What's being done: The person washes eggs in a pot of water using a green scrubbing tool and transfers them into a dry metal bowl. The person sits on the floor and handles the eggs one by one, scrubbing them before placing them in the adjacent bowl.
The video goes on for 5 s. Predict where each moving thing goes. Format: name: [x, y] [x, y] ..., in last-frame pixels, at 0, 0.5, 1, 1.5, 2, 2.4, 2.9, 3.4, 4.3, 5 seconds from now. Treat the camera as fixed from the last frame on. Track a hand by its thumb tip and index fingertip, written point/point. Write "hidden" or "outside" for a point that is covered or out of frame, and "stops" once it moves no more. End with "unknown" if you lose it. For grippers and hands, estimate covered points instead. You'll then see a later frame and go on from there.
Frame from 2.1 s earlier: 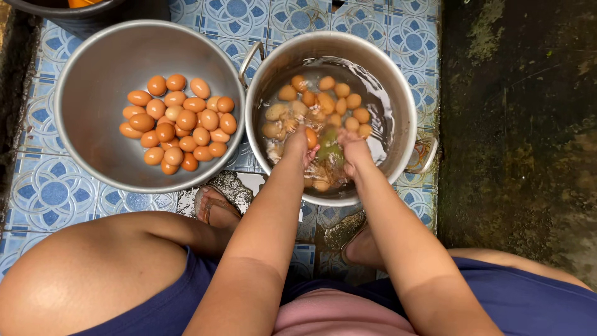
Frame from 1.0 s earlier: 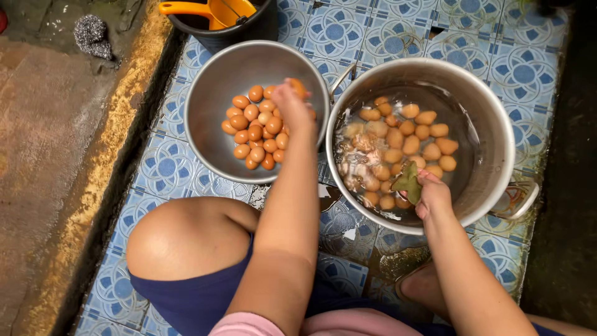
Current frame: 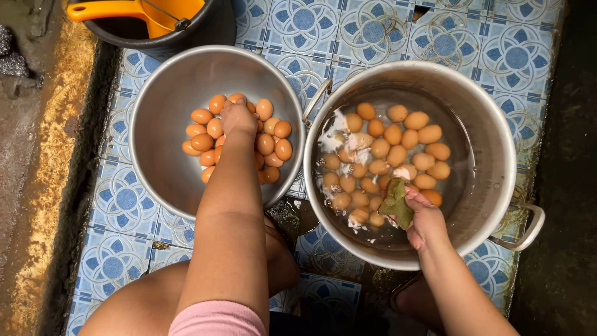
green scrubbing pad: [396, 203] [397, 207] [407, 199] [401, 198] [406, 195] [387, 176] [370, 173] [381, 178] [403, 192] [375, 168]
light brown egg: hidden hidden hidden hidden [377, 148] hidden hidden hidden [378, 178] [373, 181]
left hand: [254, 115]/[242, 102] [255, 113]/[243, 103] [346, 59]/[341, 59] [365, 152]/[365, 144] [381, 149]/[372, 140] [388, 164]/[397, 168] [359, 164]/[365, 167] [369, 163]/[378, 171] [378, 160]/[377, 171] [374, 167]/[379, 172]
right hand: [406, 195]/[403, 187] [407, 195]/[405, 189] [412, 191]/[419, 188] [411, 192]/[412, 188] [420, 191]/[421, 187] [384, 194]/[384, 175] [379, 187]/[375, 177] [387, 184]/[389, 169] [411, 171]/[412, 178] [382, 175]/[380, 168]

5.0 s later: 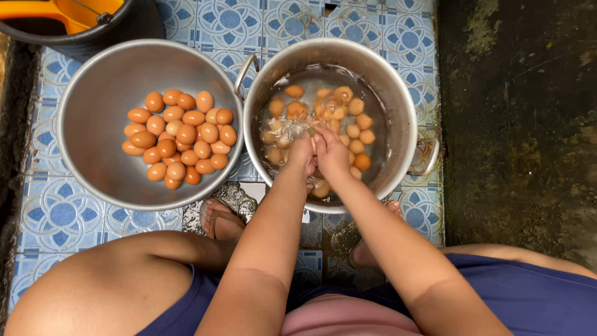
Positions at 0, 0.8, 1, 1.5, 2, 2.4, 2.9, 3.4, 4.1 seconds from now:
green scrubbing pad: [312, 132] [309, 124] [309, 123] [341, 145] [318, 124] [344, 145] hidden hidden hidden
right hand: [319, 136]/[317, 131] [310, 131]/[306, 123] [315, 126]/[312, 124] [344, 133]/[346, 133] [319, 119]/[319, 125] [352, 128]/[353, 143] [317, 128]/[310, 121] [336, 128]/[331, 136] [316, 125]/[312, 125]

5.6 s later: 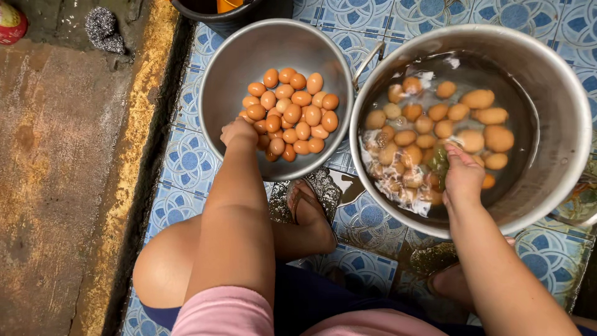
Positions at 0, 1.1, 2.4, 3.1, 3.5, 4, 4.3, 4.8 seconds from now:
green scrubbing pad: [439, 161] [448, 162] [441, 140] [439, 175] [408, 142] [429, 150] [439, 154] [421, 135]
brown egg: hidden hidden [420, 155] [404, 147] [402, 144] [400, 141] [410, 146] [414, 148]
left hand: [253, 128]/[241, 125] [401, 77]/[398, 76] [425, 136]/[423, 140] [401, 132]/[403, 142] [406, 135]/[407, 143] [394, 132]/[397, 134] [411, 128]/[412, 137] [413, 135]/[421, 139]
right hand: [450, 150]/[448, 143] [462, 155]/[466, 155] [448, 151]/[444, 142] [443, 150]/[441, 147] [408, 152]/[412, 138] [416, 160]/[418, 151] [452, 148]/[451, 142] [425, 145]/[423, 131]

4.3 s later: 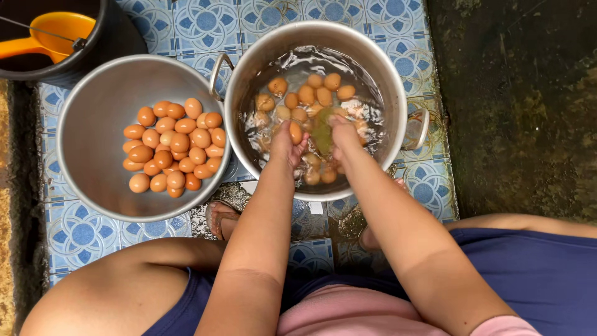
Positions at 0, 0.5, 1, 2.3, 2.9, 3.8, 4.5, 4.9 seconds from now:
green scrubbing pad: [323, 131] [295, 119] [320, 129] hidden [316, 119] [339, 138] [330, 141] [333, 141]
brown egg: [296, 133] [301, 132] [306, 132] hidden [305, 124] [276, 102] [194, 115] [199, 116]
left hand: [288, 117]/[294, 124] [294, 122]/[302, 124] [292, 119]/[296, 132] [300, 115]/[309, 118] [291, 113]/[300, 119] [277, 97]/[252, 99] [198, 114]/[182, 112] [193, 110]/[176, 109]
right hand: [329, 122]/[328, 117] [301, 126]/[295, 115] [324, 120]/[327, 118] [305, 118]/[300, 108] [322, 116]/[324, 108] [341, 126]/[339, 124] [333, 130]/[334, 129] [337, 127]/[339, 126]

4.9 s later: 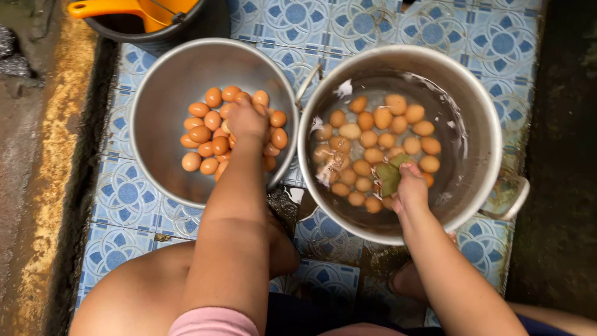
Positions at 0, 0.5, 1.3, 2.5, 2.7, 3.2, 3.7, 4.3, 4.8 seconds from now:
green scrubbing pad: [391, 175] [397, 170] [384, 174] [381, 162] [389, 168] [359, 147] [388, 169] [355, 162] [381, 163]
left hand: [260, 107]/[244, 102] [368, 121]/[359, 115] [357, 132]/[346, 121] [341, 149]/[348, 148] [348, 143]/[353, 150] [355, 151]/[365, 154] [353, 147]/[357, 153] [348, 144]/[359, 145] [356, 143]/[356, 148]
right hand: [400, 162]/[402, 161] [413, 157]/[413, 164] [393, 162]/[398, 165] [391, 168]/[387, 177] [396, 164]/[407, 154] [362, 154]/[362, 147] [395, 160]/[398, 158] [366, 167]/[361, 158] [393, 158]/[388, 153]

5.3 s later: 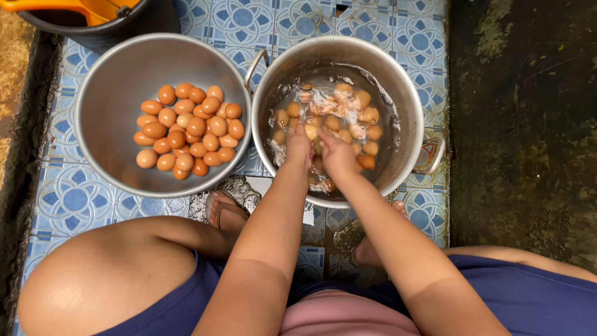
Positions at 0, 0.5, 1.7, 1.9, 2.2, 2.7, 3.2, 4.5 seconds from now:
pale tan egg: [311, 132] [315, 135] hidden hidden [308, 132] [302, 129] [296, 125] [167, 99]
left hand: [301, 120]/[307, 126] [311, 121]/[315, 130] [312, 122]/[322, 126] [309, 122]/[319, 127] [297, 120]/[308, 120] [312, 127]/[318, 132] [298, 113]/[290, 114] [177, 104]/[159, 97]
right hand: [323, 143]/[319, 132] [328, 129]/[325, 118] [322, 135]/[320, 124] [315, 143]/[310, 129] [340, 143]/[340, 142] [330, 131]/[334, 120] [350, 141]/[347, 140] [356, 146]/[354, 147]

